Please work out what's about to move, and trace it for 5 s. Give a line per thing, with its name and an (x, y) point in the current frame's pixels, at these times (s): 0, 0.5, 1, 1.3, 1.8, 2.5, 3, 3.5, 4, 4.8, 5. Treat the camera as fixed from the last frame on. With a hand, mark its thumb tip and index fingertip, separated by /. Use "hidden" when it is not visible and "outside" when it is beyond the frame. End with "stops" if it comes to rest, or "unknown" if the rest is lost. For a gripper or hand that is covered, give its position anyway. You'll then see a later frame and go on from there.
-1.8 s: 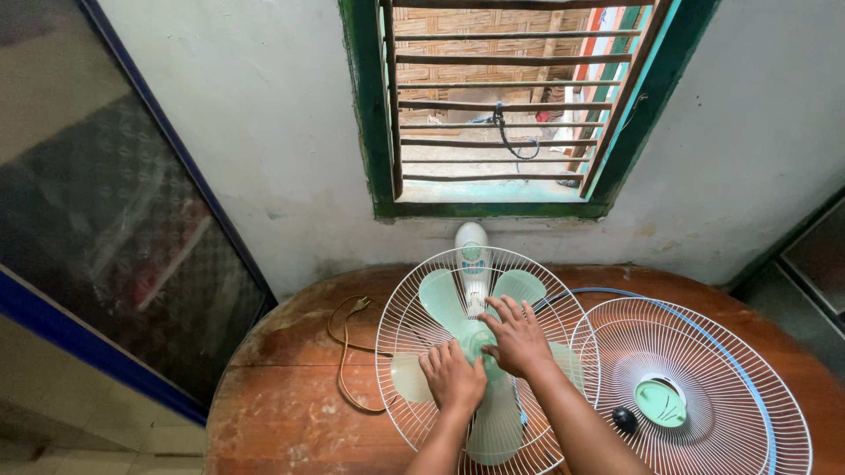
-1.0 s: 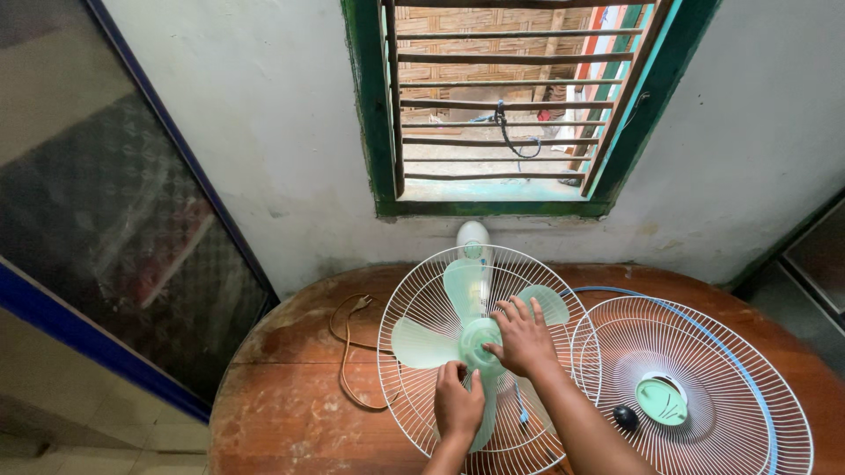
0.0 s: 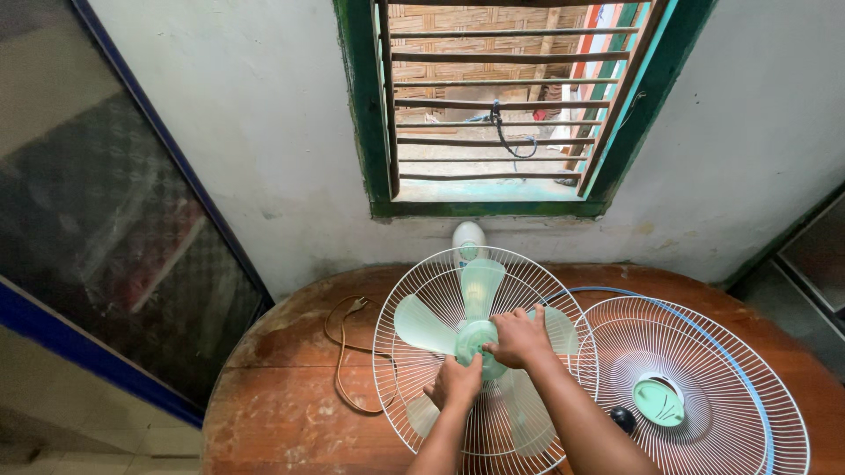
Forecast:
left hand: (481, 355)/(461, 361) (481, 355)/(459, 359) (484, 354)/(460, 362) (484, 354)/(459, 360) (483, 354)/(459, 359) (484, 356)/(461, 364) (490, 357)/(464, 358) (496, 397)/(462, 359) (494, 395)/(464, 355) (492, 402)/(461, 347) (490, 395)/(462, 347)
right hand: (486, 348)/(493, 320) (485, 351)/(494, 328) (485, 352)/(497, 333) (486, 352)/(498, 336) (485, 353)/(497, 335) (488, 354)/(500, 335) (488, 354)/(502, 332) (491, 352)/(504, 331) (494, 352)/(507, 334) (497, 350)/(517, 312) (494, 375)/(490, 307)

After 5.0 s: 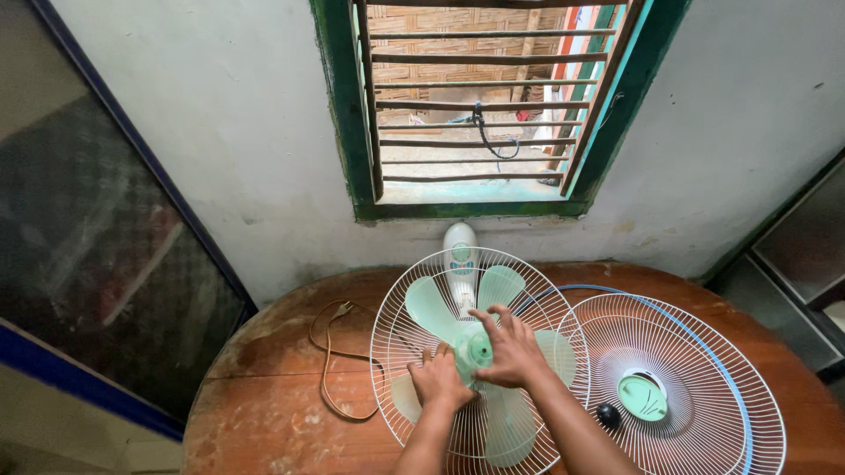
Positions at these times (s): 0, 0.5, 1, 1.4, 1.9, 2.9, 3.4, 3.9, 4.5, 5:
left hand: (476, 398)/(447, 351) (479, 405)/(450, 346) (477, 405)/(445, 340) (479, 409)/(451, 354) (481, 404)/(453, 353) (479, 403)/(451, 351) (471, 398)/(449, 348) (476, 403)/(454, 361) (483, 395)/(470, 392) (480, 371)/(474, 364)
right hand: (480, 377)/(474, 310) (486, 390)/(467, 314) (481, 389)/(462, 320) (482, 390)/(465, 322) (484, 390)/(467, 322) (480, 390)/(465, 323) (477, 387)/(462, 322) (477, 387)/(464, 322) (471, 388)/(474, 312) (478, 359)/(484, 311)

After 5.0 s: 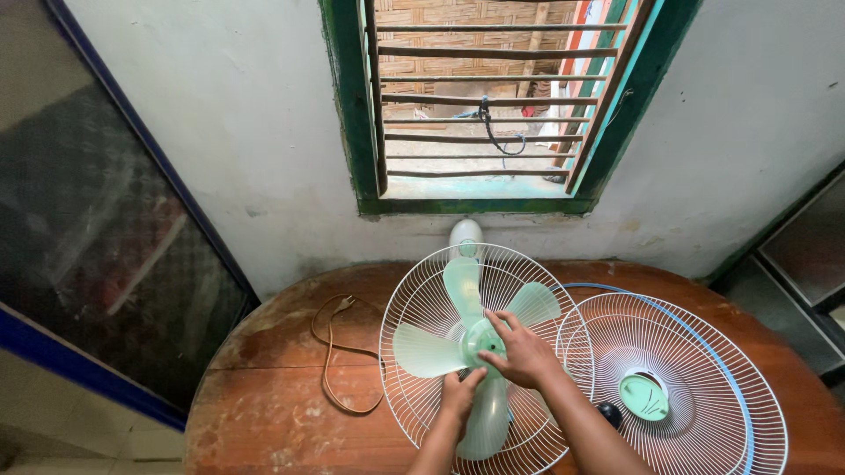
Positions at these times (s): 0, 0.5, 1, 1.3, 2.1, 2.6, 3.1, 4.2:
left hand: (484, 369)/(478, 362) (488, 374)/(460, 353) (487, 386)/(453, 349) (485, 387)/(451, 351) (447, 367)/(456, 347) (437, 360)/(461, 331) (439, 356)/(462, 324) (433, 366)/(444, 335)

